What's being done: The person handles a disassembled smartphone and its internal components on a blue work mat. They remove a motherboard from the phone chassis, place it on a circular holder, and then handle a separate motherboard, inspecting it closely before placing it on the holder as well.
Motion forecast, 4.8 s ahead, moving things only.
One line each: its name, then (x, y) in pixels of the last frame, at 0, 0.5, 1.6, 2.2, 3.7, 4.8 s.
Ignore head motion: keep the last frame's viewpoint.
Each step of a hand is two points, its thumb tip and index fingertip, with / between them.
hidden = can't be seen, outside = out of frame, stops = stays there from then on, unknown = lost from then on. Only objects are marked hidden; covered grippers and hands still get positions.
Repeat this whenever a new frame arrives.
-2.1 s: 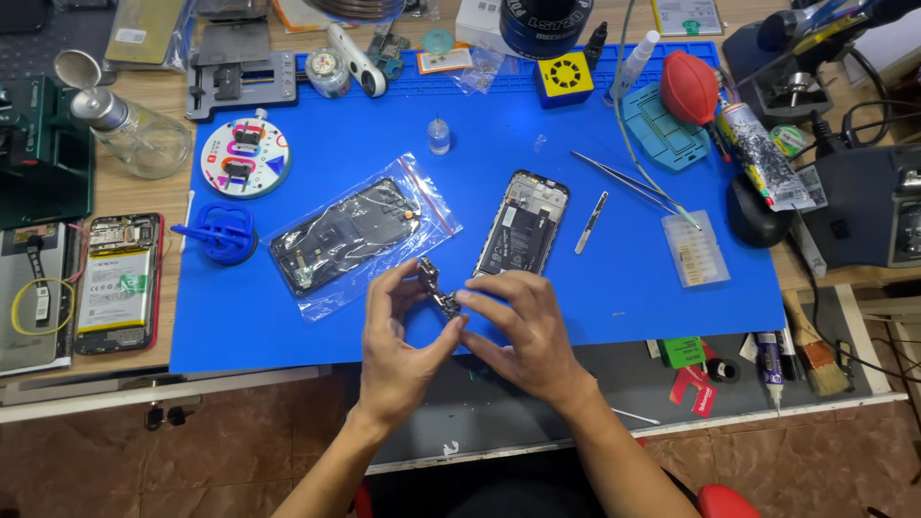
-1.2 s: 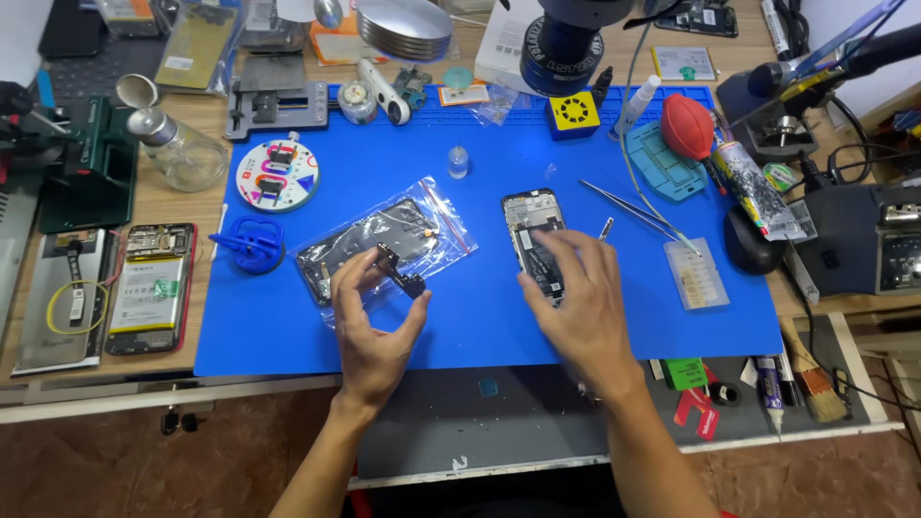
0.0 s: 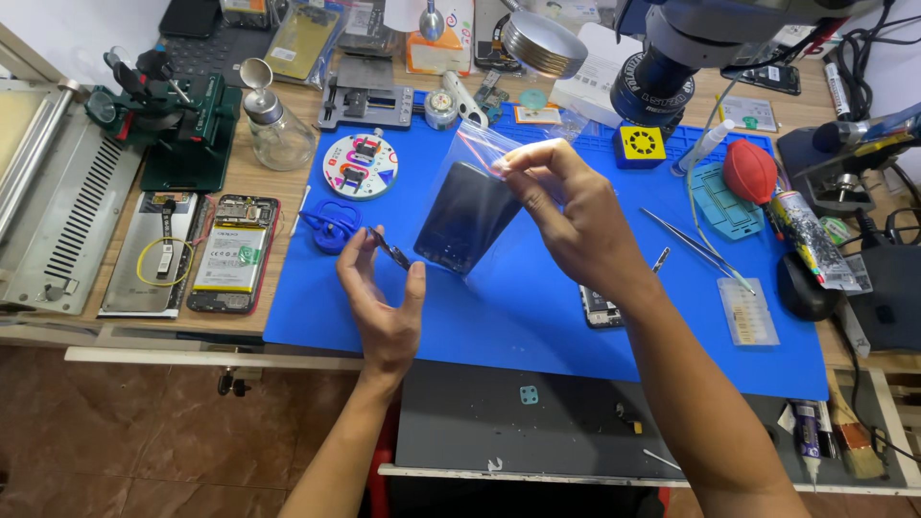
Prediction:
black and silver motherboard: (391, 250) (387, 247) (402, 261) (406, 258) (433, 253) (511, 282)
phone chassis with black battery: (600, 295) (600, 295) (600, 295) (609, 269) (492, 252) (492, 252)
phone screen in clear zip bag: (468, 213) (464, 240) (430, 235) stops
slim metal blade tool: (661, 260) (661, 260) (661, 260) (661, 260) (653, 287) (670, 248)
left hand: (419, 267)/(365, 232) (415, 265)/(362, 227) (438, 274)/(346, 249) (436, 273)/(354, 241) (455, 277)/(373, 234) (522, 318)/(477, 257)
right hand: (508, 181)/(508, 173) (506, 208)/(533, 141) (484, 150)/(494, 129) (590, 292)/(643, 263) (671, 309)/(664, 293) (544, 295)/(536, 281)

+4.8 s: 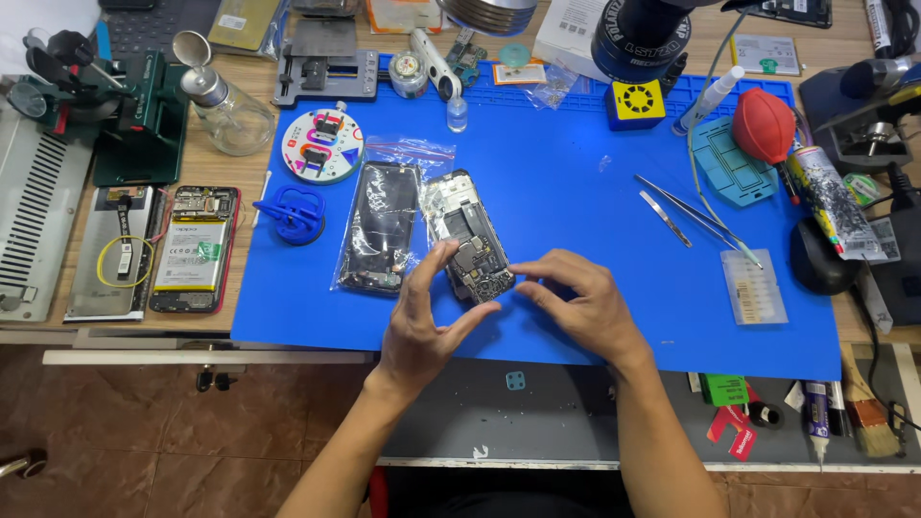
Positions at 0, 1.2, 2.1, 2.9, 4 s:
black and silver motherboard: (481, 269) (523, 239) (537, 230) (552, 225) (648, 221)
round colorful board holder: (322, 145) (322, 145) (322, 145) (325, 132) (581, 247)
left hand: (497, 306)/(440, 244) (493, 301)/(461, 246) (481, 286)/(451, 243) (345, 165)/(291, 118) (466, 267)/(458, 242)
right hand: (518, 281)/(509, 266) (533, 271)/(537, 249) (542, 261)/(550, 240) (560, 253)/(564, 237) (647, 252)/(655, 237)

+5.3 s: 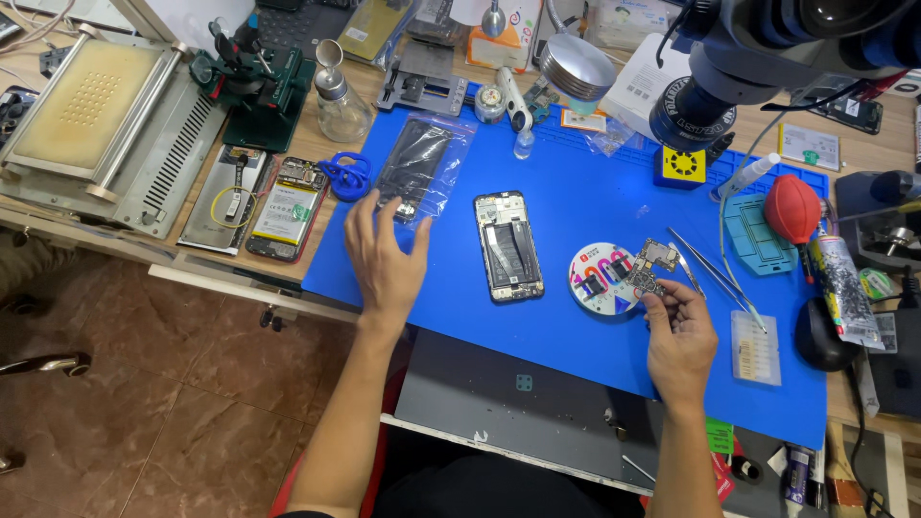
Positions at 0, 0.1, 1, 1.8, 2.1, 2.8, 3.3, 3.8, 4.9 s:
black and silver motherboard: (651, 268) (650, 268) (608, 249) (460, 187) stops
phone chassis with black battery: (508, 248) (508, 248) (505, 230) (463, 181) stops
round colorful board holder: (604, 278) (604, 278) (604, 278) (604, 278) (604, 278) (581, 279) (573, 280) (571, 282) (627, 302)
red phone with white and yellow battery: (286, 209) (286, 209) (286, 209) (286, 209) (286, 209) (286, 209) (286, 209) (286, 202) (511, 246)
dark motherboard with metal shields: (301, 174) (301, 174) (301, 174) (301, 174) (301, 174) (301, 174) (301, 174) (298, 175) (541, 229)
left hand: (427, 218)/(400, 201) (448, 231)/(428, 213) (509, 269)/(475, 216) (472, 221)/(437, 178) (480, 220)/(440, 181) (478, 216)/(457, 183) (300, 192)/(276, 176) (310, 220)/(247, 189) (510, 284)/(482, 224)
right hand: (649, 293)/(660, 281) (648, 294)/(660, 282) (611, 274)/(621, 256) (473, 202)/(481, 186) (541, 224)/(547, 197) (549, 321)/(625, 259) (567, 308)/(607, 252) (550, 318)/(595, 252) (599, 340)/(657, 279)

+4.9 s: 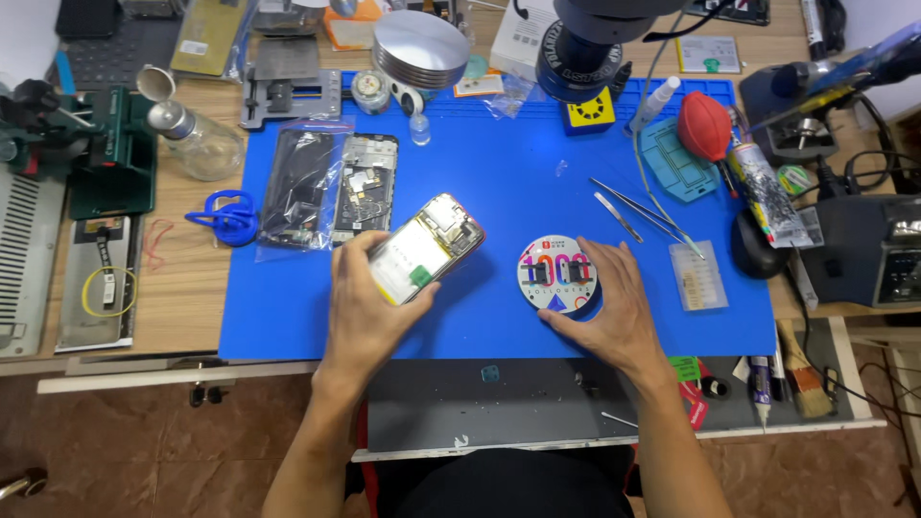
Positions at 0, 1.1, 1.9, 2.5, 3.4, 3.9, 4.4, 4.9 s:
round colorful board holder: (557, 273) (531, 287) stops
red phone with white and yellow battery: (422, 252) (457, 241) (447, 239) (445, 239) (445, 241) (450, 242) (454, 242) (461, 240)
dark motherboard with metal shields: (450, 222) (480, 214) (473, 207) (472, 206) (471, 208) (508, 180) (548, 191) (540, 192)
left hand: (433, 292)/(383, 239) (466, 269)/(430, 233) (463, 266)/(424, 233) (461, 267)/(423, 233) (460, 268)/(420, 234) (460, 268)/(419, 235) (466, 267)/(427, 235) (475, 262)/(442, 214)
right hand: (541, 316)/(581, 239) (528, 229)/(518, 219) (482, 239)/(494, 224) (484, 238)/(494, 224) (490, 231)/(487, 224) (531, 201)/(537, 183) (566, 209)/(575, 191) (523, 216)/(516, 208)

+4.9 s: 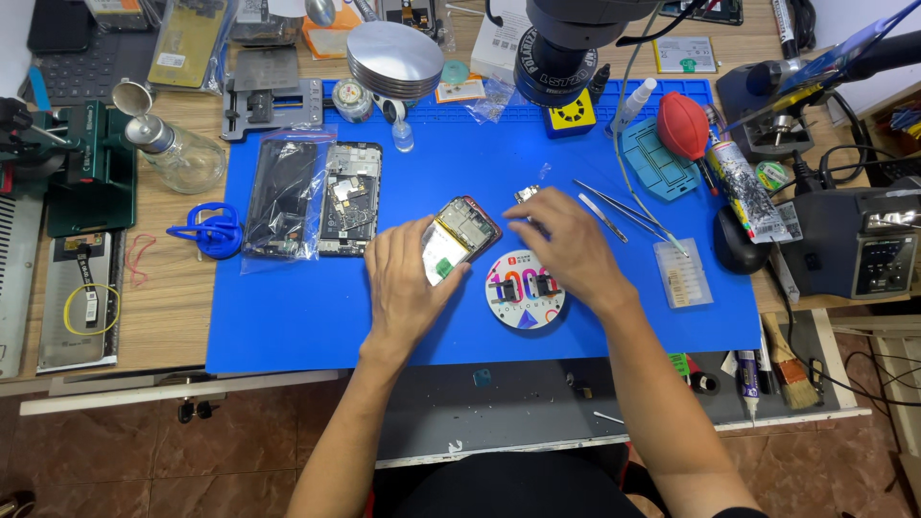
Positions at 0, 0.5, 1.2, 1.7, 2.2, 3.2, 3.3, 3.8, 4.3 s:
red phone with white and yellow battery: (450, 246) (447, 245) (446, 246) (433, 257) (433, 257) (433, 257) (433, 257) (433, 257) (436, 250)
tiny phone camera module: hidden hidden (489, 229) (433, 167) (408, 163) (417, 174) (417, 174) (424, 174) (483, 225)
left hand: (465, 268)/(431, 220) (465, 267)/(426, 226) (465, 267)/(428, 228) (401, 193)/(400, 166) (400, 164)/(402, 144) (415, 172)/(411, 156) (414, 172)/(412, 155) (419, 180)/(421, 157) (446, 256)/(424, 215)
right hand: (512, 221)/(505, 212) (498, 223)/(490, 213) (493, 233)/(489, 227) (438, 166)/(435, 152) (412, 175)/(408, 146) (417, 186)/(414, 162) (417, 186)/(413, 161) (423, 190)/(422, 163) (488, 226)/(483, 215)

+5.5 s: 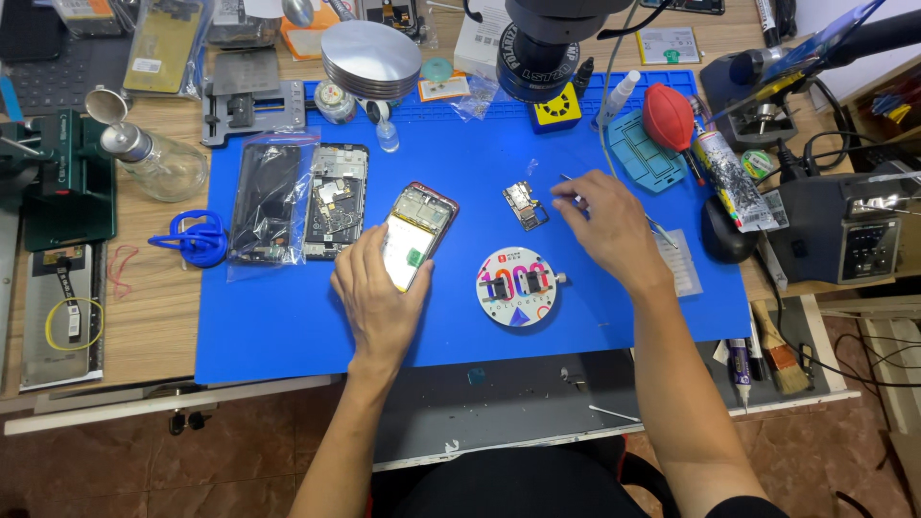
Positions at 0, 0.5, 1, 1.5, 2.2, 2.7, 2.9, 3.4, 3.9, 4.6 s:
dark motherboard with metal shields: (524, 204) (521, 206) (462, 237) (450, 239) (458, 243) (458, 245) (460, 245) (464, 245) (466, 244) (492, 273)
left hand: (426, 266)/(384, 230) (439, 244)/(408, 219) (444, 250)/(441, 224) (434, 253)/(440, 235) (446, 259)/(451, 237) (447, 255)/(453, 233) (448, 254)/(454, 231) (453, 253)/(457, 227) (454, 255)/(444, 218) (505, 280)/(481, 238)
right hand: (558, 205)/(554, 194) (514, 224)/(541, 204) (488, 251)/(486, 204) (476, 251)/(475, 205) (486, 239)/(486, 219) (491, 243)/(483, 225) (496, 241)/(488, 215) (500, 241)/(490, 215) (502, 245)/(495, 218) (530, 302)/(532, 251)

